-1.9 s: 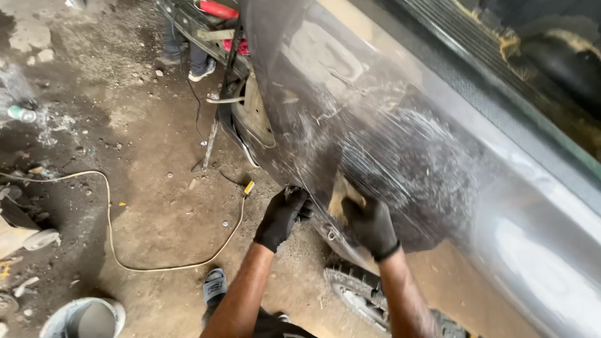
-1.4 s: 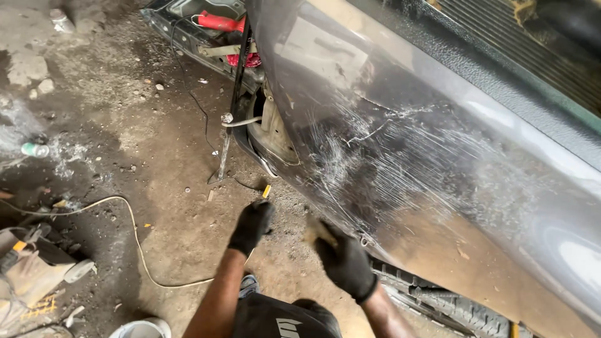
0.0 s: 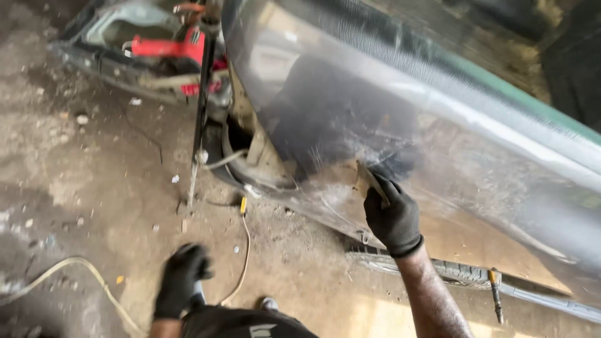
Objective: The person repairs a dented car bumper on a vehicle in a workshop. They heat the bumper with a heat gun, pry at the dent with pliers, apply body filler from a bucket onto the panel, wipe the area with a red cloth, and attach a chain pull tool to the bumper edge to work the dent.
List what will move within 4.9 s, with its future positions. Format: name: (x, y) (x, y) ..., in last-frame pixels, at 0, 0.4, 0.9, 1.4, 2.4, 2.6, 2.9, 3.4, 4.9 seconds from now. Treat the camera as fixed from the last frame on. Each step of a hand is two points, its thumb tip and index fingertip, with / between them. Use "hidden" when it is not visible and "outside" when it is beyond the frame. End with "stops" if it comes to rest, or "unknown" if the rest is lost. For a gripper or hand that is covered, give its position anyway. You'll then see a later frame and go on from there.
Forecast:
worn sandpaper sheet: (369, 180) (334, 134) (325, 142) (271, 109) (174, 48) (212, 9) (261, 49) (250, 36) (250, 36)
small gray lump: hidden hidden hidden hidden hidden (57, 52) outside outside hidden
left hand: (200, 249)/(204, 253) (241, 256)/(247, 256) (200, 306)/(197, 295) (163, 281)/(171, 289) (97, 123)/(96, 134) (91, 99)/(96, 108) (68, 45)/(67, 55) (119, 7)/(133, 25) (241, 15)/(234, 19)
right hand: (372, 190)/(372, 171) (342, 141)/(326, 115) (337, 144)/(316, 131) (323, 241)/(319, 226) (198, 79)/(198, 80) (237, 34)/(239, 31) (268, 70)/(268, 68) (120, 33)/(129, 37) (185, 14)/(200, 23)

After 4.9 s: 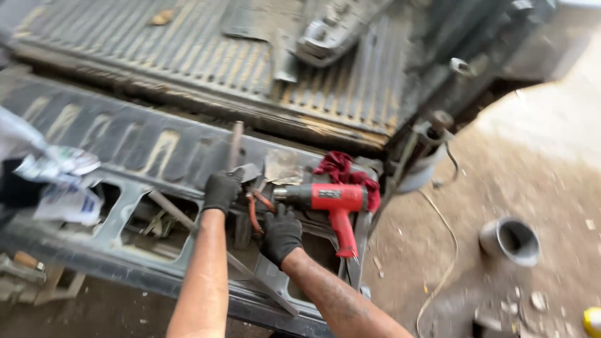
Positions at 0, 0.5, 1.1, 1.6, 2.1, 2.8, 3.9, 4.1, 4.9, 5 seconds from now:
red heat gun: (333, 198) (333, 198) (333, 198) (333, 198) (333, 198) (333, 198) (333, 198) (342, 195) (379, 223) (371, 235)
orange-handled pliers: (255, 202) (264, 222) (296, 235) (321, 243) (320, 260) (316, 286) (306, 294) (277, 285) (280, 294) (276, 298)
square gray pad: (248, 173) (246, 193) (261, 210) (288, 225) (292, 259) (291, 295) (279, 293) (258, 270) (278, 270) (273, 273)
left hand: (243, 169)/(239, 181) (244, 196)/(247, 207) (268, 232)/(262, 224) (269, 235)/(247, 221) (283, 253)/(276, 249) (301, 273)/(312, 262) (317, 295)/(321, 283) (292, 283)/(297, 280) (301, 302)/(272, 279) (297, 303)/(274, 284)
right hand: (258, 235)/(269, 216) (275, 251)/(280, 234) (328, 256)/(312, 249) (372, 264)/(327, 256) (336, 292)/(329, 280) (334, 295)/(324, 257) (334, 302)/(327, 269) (334, 238)/(355, 231) (388, 259)/(374, 246) (383, 268)/(364, 252)

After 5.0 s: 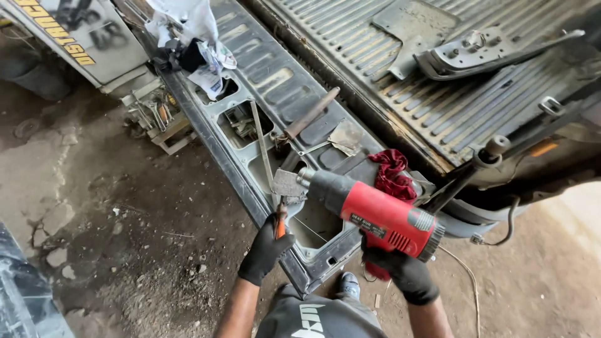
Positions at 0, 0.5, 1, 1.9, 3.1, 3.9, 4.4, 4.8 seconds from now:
red heat gun: (377, 214) (371, 235) (366, 233) (386, 246) (369, 237) (366, 234) stops
orange-handled pliers: (281, 222) (279, 221) (271, 222) (296, 225) (277, 219) stops
square gray pad: (288, 183) (292, 188) (284, 189) (314, 197) (294, 189) stops
left hand: (291, 235)/(286, 213) (285, 237)/(274, 215) (277, 236)/(267, 213) (303, 241)/(302, 218) (283, 234)/(281, 211) stops
right hand: (370, 252)/(366, 232) (369, 272)/(369, 258) (365, 265)/(365, 252) (372, 278)/(374, 248) (361, 266)/(364, 254) (359, 264)/(361, 252) (357, 265)/(360, 244) (358, 264)/(361, 243)

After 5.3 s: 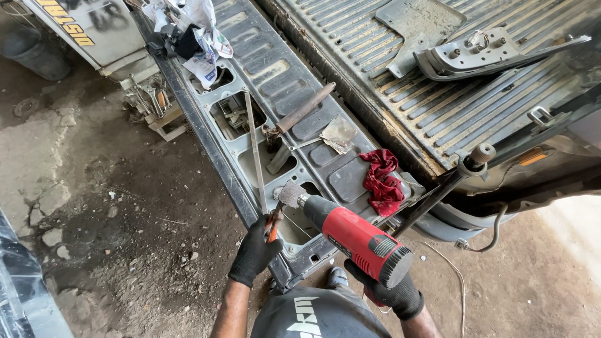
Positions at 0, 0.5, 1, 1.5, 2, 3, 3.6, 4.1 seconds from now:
red heat gun: (357, 238) (366, 191) (375, 173) (364, 173) (364, 173) (360, 172) (338, 206) (337, 228)
orange-handled pliers: (273, 224) (269, 222) (240, 243) (271, 242) (274, 236) (255, 224) (244, 222) (250, 223)
square gray pad: (291, 194) (280, 190) (241, 207) (275, 206) (284, 202) (262, 191) (254, 188) (260, 189)
small gray lump: hidden hidden (301, 195) (315, 190) (280, 204) (263, 189) (255, 187) (261, 188)
left hand: (279, 240)/(276, 217) (280, 238)/(272, 219) (254, 255)/(240, 233) (283, 254)/(269, 233) (284, 253)/(269, 231) (266, 236)/(258, 219) (257, 236)/(249, 212) (263, 238)/(254, 218)
right hand: (350, 268)/(354, 245) (371, 203)/(353, 205) (370, 197)/(374, 201) (313, 193)/(319, 191) (289, 210)/(280, 201) (348, 201)/(364, 204) (344, 249)/(341, 242) (343, 263)/(342, 253)

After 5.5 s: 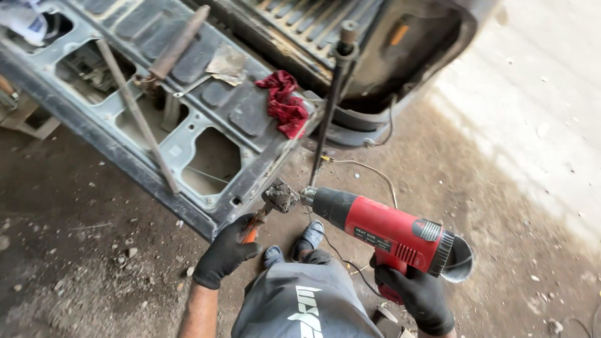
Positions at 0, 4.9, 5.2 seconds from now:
orange-handled pliers: (254, 226) (433, 160) (433, 160)
square gray pad: (279, 196) (448, 137) (449, 137)
small gray lump: (281, 195) (450, 135) (451, 135)
left hand: (258, 245)/(257, 218) (446, 176)/(430, 162) (445, 177)/(432, 160)

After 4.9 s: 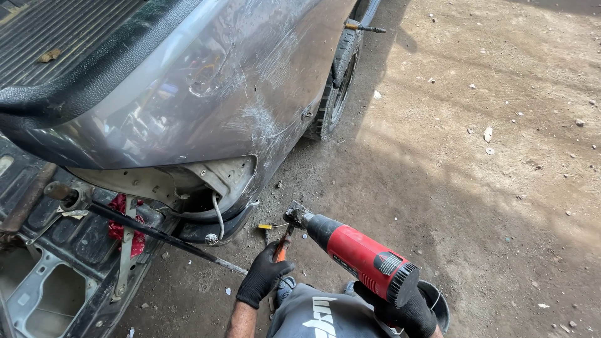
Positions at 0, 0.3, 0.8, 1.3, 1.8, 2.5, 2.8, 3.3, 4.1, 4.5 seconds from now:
red heat gun: hidden hidden hidden (367, 252) (371, 245) (371, 241) (372, 221) (367, 204) (360, 174) (364, 162)
orange-handled pliers: (283, 245) (282, 245) (283, 244) (285, 250) (284, 251) (291, 250) (295, 243) (289, 225) (293, 212) (291, 209)
square gray pad: (296, 217) (296, 217) (297, 215) (303, 225) (297, 222) (299, 220) (299, 212) (295, 195) (292, 180) (288, 176)
small gray lump: (298, 214) (298, 214) (298, 213) (304, 222) (299, 220) (300, 217) (299, 210) (295, 193) (292, 179) (289, 175)
left hand: (292, 264)/(287, 245) (291, 265)/(287, 244) (291, 263)/(285, 243) (291, 269)/(287, 248) (293, 269)/(288, 251) (300, 264)/(297, 253) (305, 257)/(301, 249) (299, 237)/(295, 231) (306, 220)/(296, 213) (305, 216)/(295, 210)

